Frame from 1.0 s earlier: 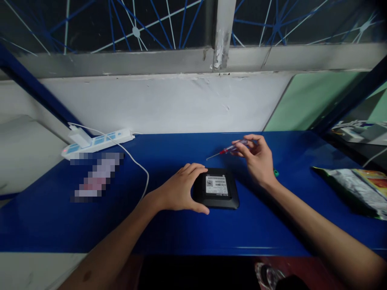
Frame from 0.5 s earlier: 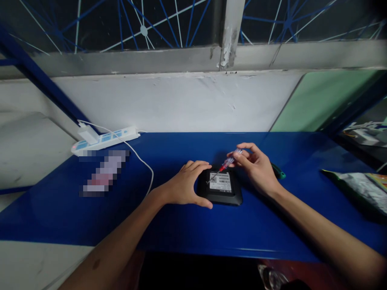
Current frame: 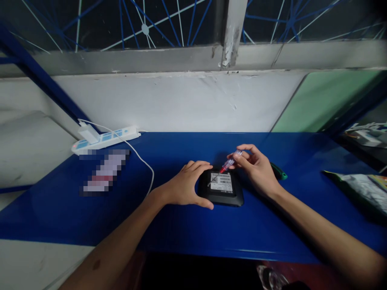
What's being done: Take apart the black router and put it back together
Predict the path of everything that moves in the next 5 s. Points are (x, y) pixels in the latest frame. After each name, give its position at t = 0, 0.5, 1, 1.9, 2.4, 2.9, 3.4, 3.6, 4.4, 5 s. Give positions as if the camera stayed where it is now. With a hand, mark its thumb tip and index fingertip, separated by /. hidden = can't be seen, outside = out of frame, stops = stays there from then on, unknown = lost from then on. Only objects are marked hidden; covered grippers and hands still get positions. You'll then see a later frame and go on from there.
screwdriver with clear and red handle: (227, 165) (226, 164) (227, 164) (230, 163) (249, 153) stops
right hand: (234, 154)/(238, 149) (233, 154)/(237, 150) (236, 152)/(239, 148) (239, 151)/(243, 146) (256, 141)/(260, 133) (254, 145)/(257, 132) (257, 143)/(256, 131) (254, 144)/(254, 135) stops

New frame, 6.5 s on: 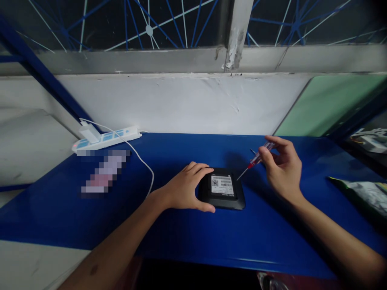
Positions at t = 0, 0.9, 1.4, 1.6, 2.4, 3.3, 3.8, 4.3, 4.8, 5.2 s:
screwdriver with clear and red handle: (255, 161) (246, 173) (247, 174) (247, 174) (247, 173) (249, 175) (248, 174) (246, 172) (248, 167) (234, 173)
left hand: (212, 214)/(215, 172) (210, 209)/(213, 169) (210, 210)/(212, 169) (209, 209)/(213, 169) (211, 210)/(213, 169) (210, 209)/(213, 169) (210, 209)/(213, 169) (210, 212)/(212, 168) (215, 213)/(214, 166) (223, 215)/(218, 165)
right hand: (259, 149)/(264, 139) (255, 160)/(250, 147) (257, 160)/(251, 149) (254, 160)/(255, 144) (263, 159)/(252, 147) (257, 159)/(251, 153) (260, 159)/(252, 145) (254, 159)/(252, 144) (258, 156)/(258, 141) (244, 167)/(243, 153)

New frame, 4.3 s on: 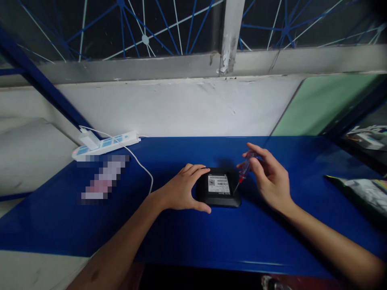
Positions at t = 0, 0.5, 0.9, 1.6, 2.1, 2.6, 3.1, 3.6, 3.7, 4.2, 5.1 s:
screwdriver with clear and red handle: (243, 174) (245, 169) (231, 175) stops
left hand: (209, 215)/(210, 171) (213, 216)/(213, 169) (222, 218)/(216, 167) (221, 215)/(217, 170) stops
right hand: (251, 160)/(247, 146) (254, 157)/(254, 143) (241, 169)/(239, 155) (247, 166)/(242, 153) (247, 167)/(240, 154) (242, 168)/(241, 157) (245, 167)/(243, 151) (243, 166)/(240, 152) (243, 166)/(240, 153) (246, 166)/(242, 149) (241, 169)/(239, 153)

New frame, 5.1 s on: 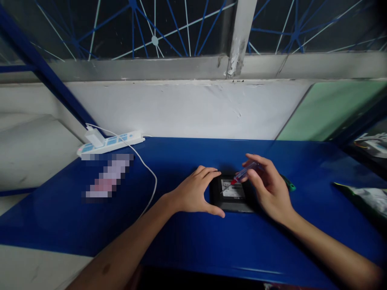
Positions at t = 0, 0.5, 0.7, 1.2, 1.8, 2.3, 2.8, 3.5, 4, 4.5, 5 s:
screwdriver with clear and red handle: (237, 178) (251, 168) (257, 162) stops
right hand: (248, 172)/(246, 156) (258, 161)/(265, 147) (265, 155)/(272, 141) (260, 155)/(268, 141) (262, 154)/(267, 142) (265, 151)/(267, 144) (263, 152)/(267, 145) (264, 152)/(269, 145) (265, 152)/(266, 143) (265, 152)/(268, 145) (266, 152)/(270, 145)

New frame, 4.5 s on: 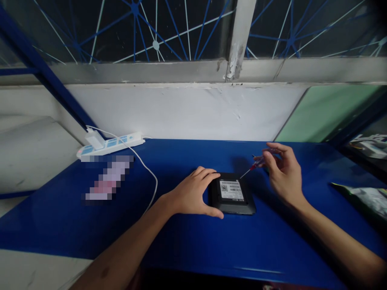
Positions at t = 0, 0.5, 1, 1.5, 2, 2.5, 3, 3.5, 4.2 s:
screwdriver with clear and red handle: (257, 164) (257, 164) (261, 167) (254, 179) stops
right hand: (264, 153)/(267, 146) (265, 153)/(269, 146) (266, 153)/(266, 143) (253, 163)/(251, 155) (255, 162)/(254, 153) (257, 162)/(256, 153) (257, 163)/(255, 155) (263, 160)/(256, 153) (265, 161)/(256, 156)

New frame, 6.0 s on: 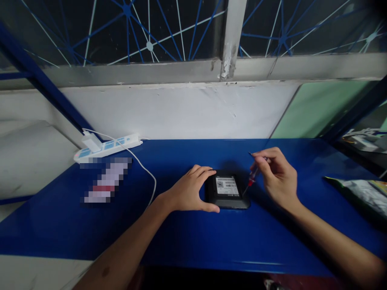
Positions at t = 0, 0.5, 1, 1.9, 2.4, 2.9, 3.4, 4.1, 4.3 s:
screwdriver with clear and red handle: (252, 176) (251, 177) (249, 175) (233, 178) stops
right hand: (257, 159)/(254, 158) (256, 158)/(253, 156) (253, 158)/(249, 152) (241, 170)/(244, 162) (240, 172)/(243, 164) (242, 171)/(245, 162) (243, 170)/(245, 162) (243, 172)/(242, 164) (245, 170)/(242, 159)

